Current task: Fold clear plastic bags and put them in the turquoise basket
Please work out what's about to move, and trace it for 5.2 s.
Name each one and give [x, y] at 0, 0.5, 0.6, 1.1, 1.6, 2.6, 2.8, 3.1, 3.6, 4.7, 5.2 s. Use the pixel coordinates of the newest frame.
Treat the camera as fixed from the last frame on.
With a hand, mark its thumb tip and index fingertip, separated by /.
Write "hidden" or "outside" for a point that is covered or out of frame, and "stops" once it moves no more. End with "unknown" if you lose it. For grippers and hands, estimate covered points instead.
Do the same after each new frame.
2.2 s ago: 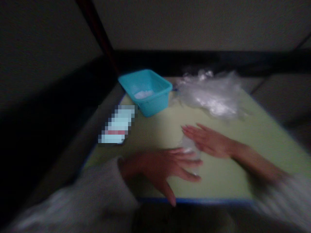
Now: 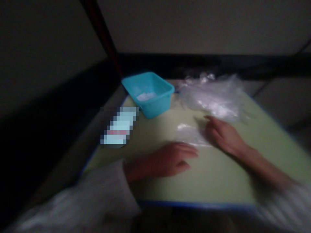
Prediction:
left hand: [189, 166]/[201, 160] [178, 140]/[184, 135] [184, 149]/[191, 139] [190, 169]/[202, 150] [190, 168]/[201, 150] [201, 186]/[205, 158] [203, 190]/[206, 158] [200, 193]/[207, 158] [200, 196]/[207, 158] [200, 194]/[208, 160] unknown
right hand: [211, 128]/[203, 119] [204, 141]/[203, 147] [209, 136]/[204, 140] [211, 133]/[199, 128] [211, 134]/[200, 130] [210, 134]/[200, 130] [212, 134]/[202, 129] [210, 136]/[200, 133] [210, 136]/[199, 134] [209, 134]/[197, 130] [210, 134]/[197, 129]

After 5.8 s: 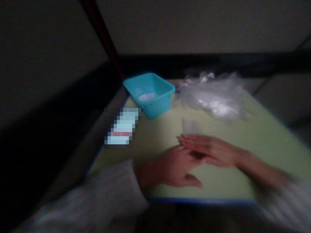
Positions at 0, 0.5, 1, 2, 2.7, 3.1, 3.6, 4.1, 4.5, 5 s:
left hand: [203, 189]/[208, 163] [203, 190]/[210, 158] [202, 189]/[210, 158] [199, 188]/[212, 159] [184, 149]/[190, 145] [184, 151]/[189, 144] [185, 155]/[190, 140] [185, 148]/[190, 142] [185, 146]/[189, 144] [187, 149]/[191, 148]
right hand: [201, 166]/[182, 143] [196, 150]/[182, 132] [192, 136]/[182, 121] [206, 137]/[197, 131] [204, 156]/[205, 157] [203, 152]/[204, 155] [204, 152]/[204, 156] [207, 152]/[205, 153] [202, 148]/[196, 144] [204, 145]/[199, 146]

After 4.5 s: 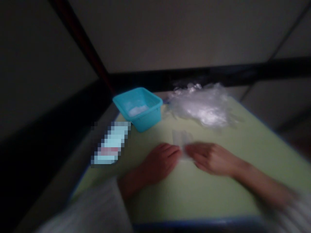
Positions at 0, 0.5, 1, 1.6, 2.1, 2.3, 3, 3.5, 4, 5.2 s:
left hand: [177, 160]/[182, 156] [178, 163]/[183, 161] [176, 156]/[176, 141] [175, 157]/[169, 133] [175, 156]/[171, 135] [176, 156]/[172, 137] [173, 157]/[174, 143] [188, 179]/[184, 148] [188, 180]/[183, 149] [183, 183]/[183, 149]
right hand: [194, 160]/[188, 156] [195, 158]/[191, 158] [191, 148]/[198, 154] [195, 152]/[188, 145] [188, 178]/[180, 146] unknown

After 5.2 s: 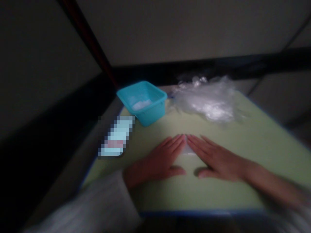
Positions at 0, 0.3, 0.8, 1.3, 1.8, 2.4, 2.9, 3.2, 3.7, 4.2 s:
right hand: [197, 178]/[188, 141] [198, 178]/[188, 143] [197, 178]/[188, 141] [200, 183]/[186, 148] [197, 179]/[182, 154] [196, 180]/[182, 156] [197, 181]/[183, 157] [201, 174]/[189, 140] [204, 171]/[190, 143] [205, 139]/[198, 134]

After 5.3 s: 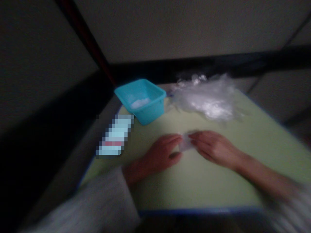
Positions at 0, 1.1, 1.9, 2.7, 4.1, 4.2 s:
left hand: [180, 154]/[184, 140] [183, 148]/[184, 149] [183, 147]/[178, 129] [185, 150]/[187, 136] [184, 149]/[184, 134] [184, 149]/[184, 133]
right hand: [197, 148]/[190, 147] [192, 145]/[187, 142] [192, 144]/[187, 131] [191, 146]/[185, 133] stops

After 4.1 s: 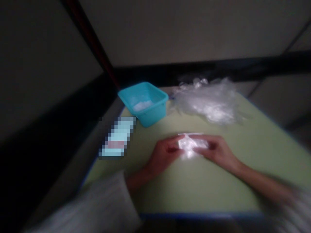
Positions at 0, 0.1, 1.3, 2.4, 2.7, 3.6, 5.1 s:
small clear plastic bag: [191, 146] [192, 146] [190, 146] [203, 139] [210, 137] [173, 109] [170, 113]
turquoise plastic basket: [144, 104] [144, 104] [144, 104] [154, 103] [169, 110] [172, 115] [173, 115]
left hand: [186, 152]/[185, 136] [185, 152]/[185, 136] [161, 134]/[167, 127] [148, 130]/[153, 127] [159, 140]/[163, 133] [162, 145]/[166, 134] [163, 143]/[168, 134]
right hand: [193, 148]/[188, 138] [193, 149]/[188, 138] [192, 149]/[189, 135] [205, 141]/[201, 132] [212, 140]/[210, 135] [189, 119]/[183, 106] [174, 112]/[175, 103]

